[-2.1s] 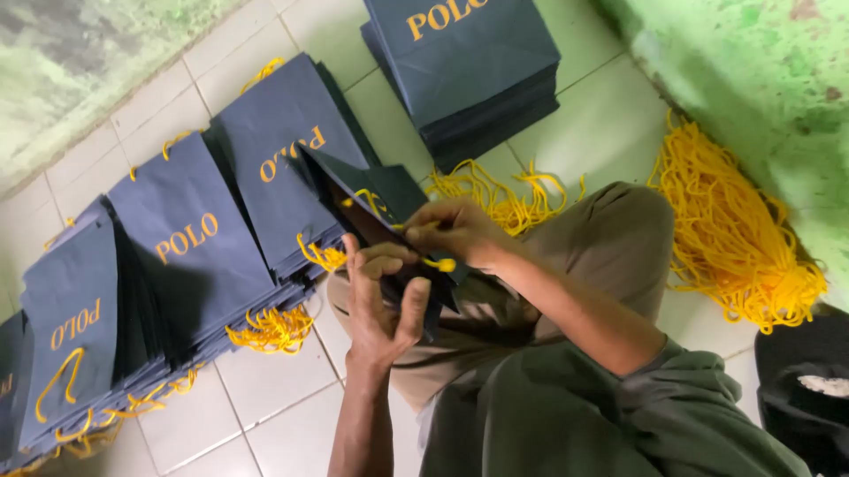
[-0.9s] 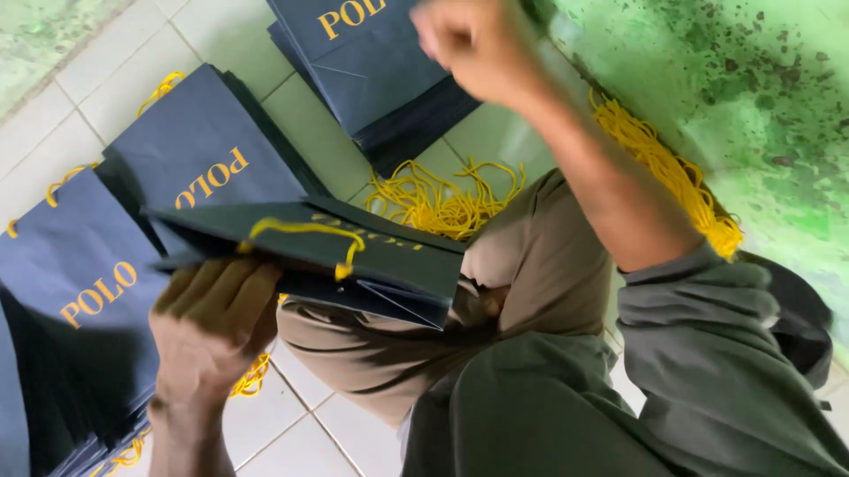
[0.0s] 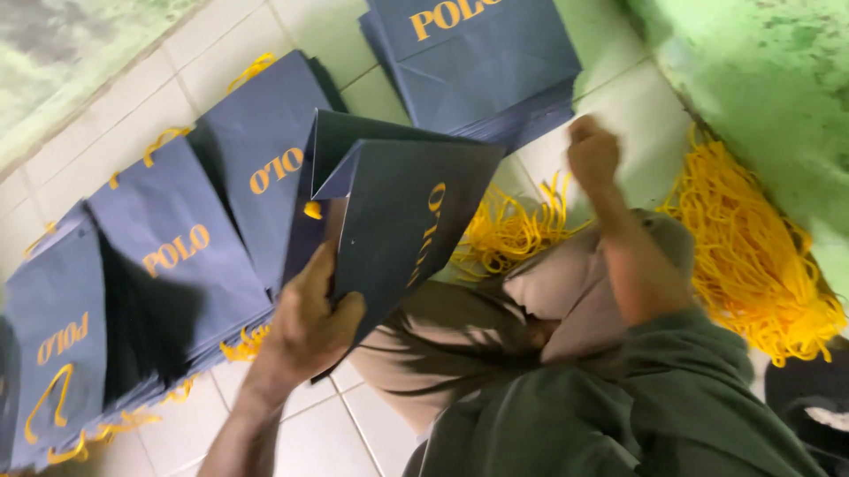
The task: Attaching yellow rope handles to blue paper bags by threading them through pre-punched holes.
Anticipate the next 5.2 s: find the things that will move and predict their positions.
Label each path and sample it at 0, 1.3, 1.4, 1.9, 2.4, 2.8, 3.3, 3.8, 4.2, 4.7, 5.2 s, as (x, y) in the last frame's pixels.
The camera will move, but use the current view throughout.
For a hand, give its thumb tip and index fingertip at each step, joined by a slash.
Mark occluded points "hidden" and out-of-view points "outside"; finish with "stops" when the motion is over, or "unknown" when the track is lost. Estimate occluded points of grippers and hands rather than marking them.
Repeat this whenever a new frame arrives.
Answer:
blue POLO paper bag: (391, 225) (368, 321) (370, 321) (370, 322) (377, 315) (392, 305) (404, 299) (396, 316) (385, 323) (394, 317) (399, 310)
yellow rope handle: hidden (400, 361) (408, 359) hidden hidden hidden hidden hidden hidden (452, 326) (388, 341)
left hand: (355, 302)/(357, 252) (421, 399)/(396, 345) (426, 403)/(403, 347) (436, 405)/(406, 347) (409, 401)/(417, 347) (422, 355)/(424, 360) (420, 335)/(424, 339) (428, 352)/(430, 360) (421, 350)/(432, 350) (399, 330)/(425, 324) (351, 356)/(371, 361)
right hand: (582, 137)/(574, 136) (414, 360)/(409, 361) (420, 362)/(418, 360) (426, 356)/(414, 361) (414, 352)/(418, 372) (418, 364)/(385, 399) (418, 360)/(369, 380) (449, 349)/(397, 316) (453, 352)/(401, 305) (444, 363)/(423, 283) (433, 314)/(400, 319)

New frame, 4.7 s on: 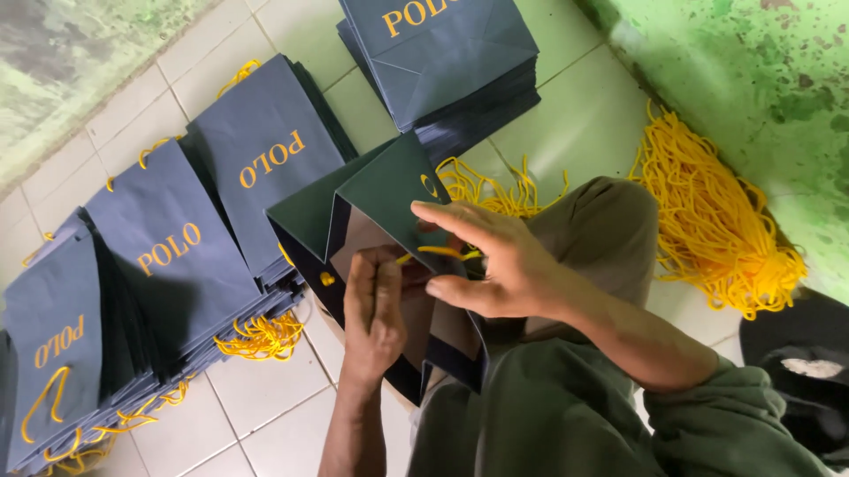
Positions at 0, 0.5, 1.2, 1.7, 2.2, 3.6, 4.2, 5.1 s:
yellow rope handle: (438, 252) (380, 269) (373, 248) (388, 257) hidden (386, 267) (425, 230) (398, 245)
left hand: (390, 262)/(413, 257) (346, 283)/(365, 289) (388, 262)/(391, 255) (390, 266)/(380, 247) (382, 261)/(384, 252) (372, 273)/(374, 273) (419, 273)/(406, 266) (410, 299)/(403, 286)
right hand: (432, 283)/(409, 203) (421, 245)/(390, 247) (405, 251)/(379, 258) (400, 254)/(403, 261) (404, 240)/(376, 250) (395, 257)/(404, 267) (412, 252)/(416, 262) (424, 261)/(411, 224)

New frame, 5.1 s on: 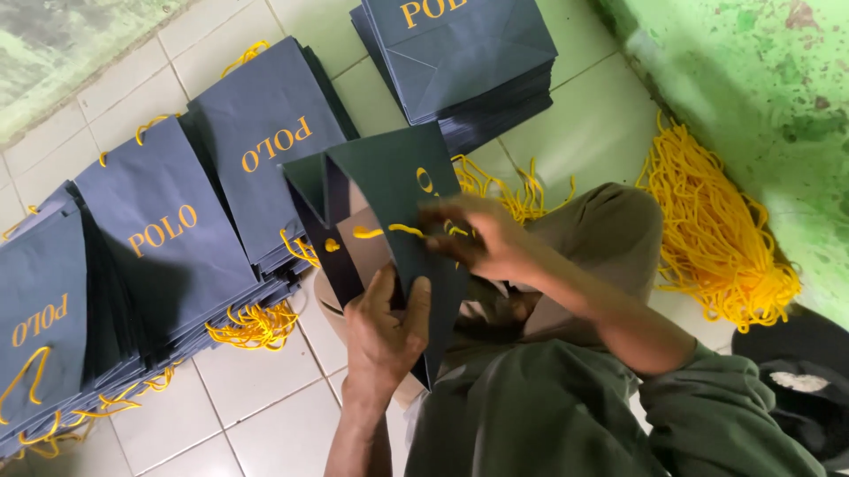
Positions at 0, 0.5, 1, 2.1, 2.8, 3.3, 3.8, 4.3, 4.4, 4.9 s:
blue POLO paper bag: (391, 225) (385, 231) (372, 236) (368, 226) (361, 242) (361, 237) (366, 228) (370, 235) (371, 233) (375, 226)
yellow rope handle: (409, 231) (443, 210) (453, 236) (413, 194) (388, 207) (395, 199) (398, 199) (398, 206) (400, 204) (407, 196)
left hand: (419, 285)/(412, 272) (381, 291)/(381, 302) (390, 331)/(378, 334) (385, 329)/(382, 301) (400, 339)/(401, 309) (414, 333)/(411, 305) (416, 321)/(410, 291) (406, 300)/(410, 289) (409, 295)/(412, 288) (418, 285)/(418, 280)
right hand: (434, 248)/(423, 210) (530, 192)/(525, 188) (600, 255)/(573, 250) (428, 293)/(425, 284) (415, 300)/(408, 288) (418, 296)/(415, 287) (415, 287)/(426, 283) (424, 264)/(432, 289) (423, 265)/(442, 288) (431, 257)/(430, 274)

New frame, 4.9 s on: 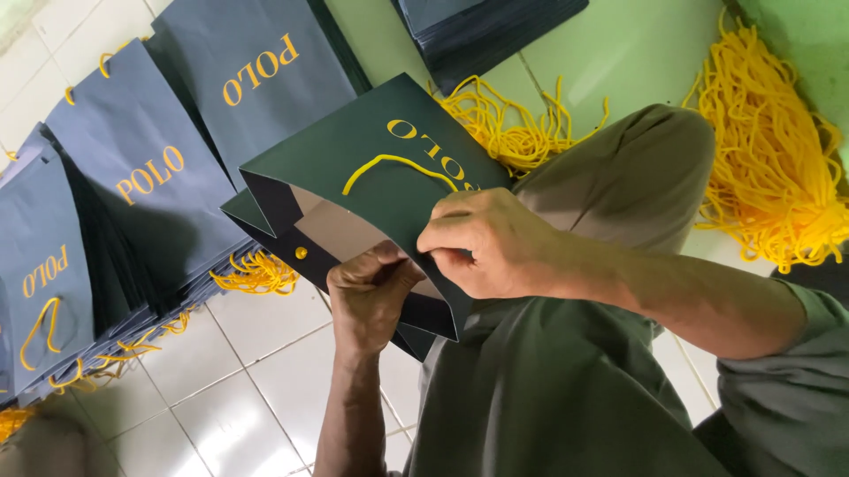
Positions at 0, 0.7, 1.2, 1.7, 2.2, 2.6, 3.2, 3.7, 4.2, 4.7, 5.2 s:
blue POLO paper bag: (369, 199) (377, 196) (387, 178) (414, 181) (397, 188) (391, 196) (371, 194) (369, 205) (370, 217) (372, 211) (380, 221)
yellow rope handle: (405, 162) (425, 141) (452, 115) (492, 109) (456, 117) (449, 125) (424, 126) (420, 132) (405, 142) (405, 147) (424, 148)
left hand: (422, 261)/(422, 256) (445, 236)/(443, 246) (466, 225)/(478, 214) (447, 224)/(451, 229) (442, 200)/(451, 203) (442, 211)/(445, 211) (426, 206)/(422, 192) (412, 214)/(418, 210) (408, 223)/(412, 221) (417, 226)/(417, 229) (412, 251)/(404, 259)
right hand: (433, 236)/(432, 258) (464, 216)/(410, 210) (470, 249)/(457, 206) (524, 182)/(533, 190) (460, 194)/(442, 199) (451, 197)/(444, 208) (435, 197)/(435, 205) (434, 197)/(407, 206) (421, 213)/(420, 225) (420, 233)/(419, 228) (451, 226)/(438, 228)

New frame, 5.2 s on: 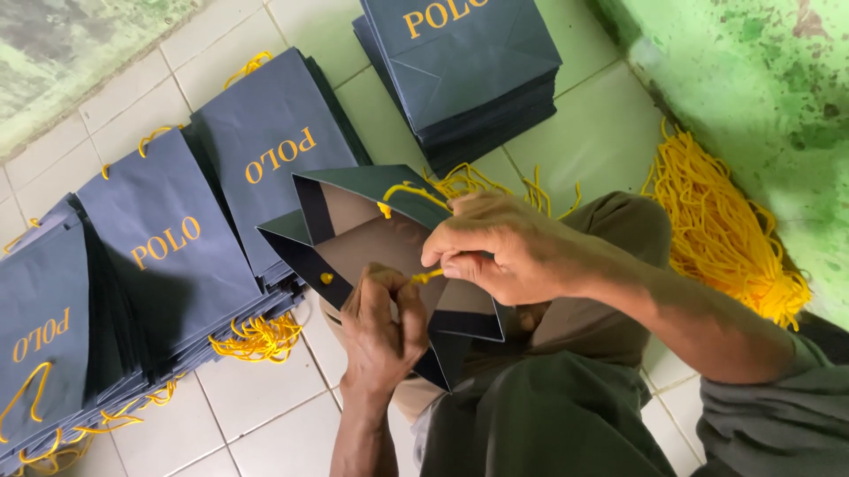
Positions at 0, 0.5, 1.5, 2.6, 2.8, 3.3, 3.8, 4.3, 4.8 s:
blue POLO paper bag: (385, 258) (385, 258) (378, 244) (377, 284) (340, 230) (322, 285) (361, 331) (289, 317) (291, 244)
yellow rope handle: (424, 199) (417, 199) (411, 197) (289, 238) (290, 272) (323, 268) (345, 355) (318, 380) (408, 375)
left hand: (410, 288)/(403, 294) (447, 280)/(441, 271) (454, 290)/(451, 274) (333, 301)/(357, 236) (356, 284)/(326, 234) (271, 364)/(210, 326) (313, 434)/(288, 398) (301, 360)/(211, 335) (277, 322)/(278, 322)
right hand: (446, 262)/(436, 262) (442, 257)/(445, 263) (435, 210)/(437, 175) (314, 270)/(271, 202) (287, 343)/(270, 332) (473, 285)/(446, 226) (458, 292)/(475, 249) (423, 282)/(458, 289) (363, 199)/(350, 177)

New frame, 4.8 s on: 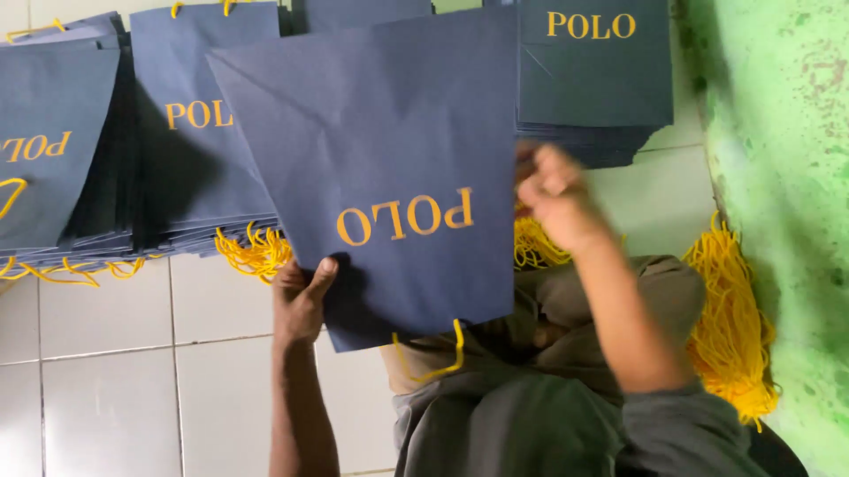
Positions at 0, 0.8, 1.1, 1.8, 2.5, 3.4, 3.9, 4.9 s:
blue POLO paper bag: (385, 186) (413, 249) (371, 151) (357, 78) (369, 86) (400, 84) stops
yellow rope handle: (440, 368) (448, 387) (416, 308) (375, 213) (386, 209) stops
blue POLO paper bag: (593, 37) (593, 37) (593, 37) (593, 37) (593, 37) (625, 63) (772, 94) (530, 306)
left hand: (332, 258)/(331, 259) (380, 353)/(369, 324) (294, 251)/(282, 200) (349, 174)/(328, 165) (313, 182)/(281, 170) (513, 262)/(509, 227) (567, 292)/(566, 287) (486, 327)/(492, 292)
right hand: (519, 190)/(509, 158) (507, 315)/(496, 273) (515, 188)/(520, 108) (429, 140)/(435, 129) (432, 147)/(458, 128) (597, 161)/(596, 142) (814, 183)/(813, 215) (627, 294)/(644, 273)

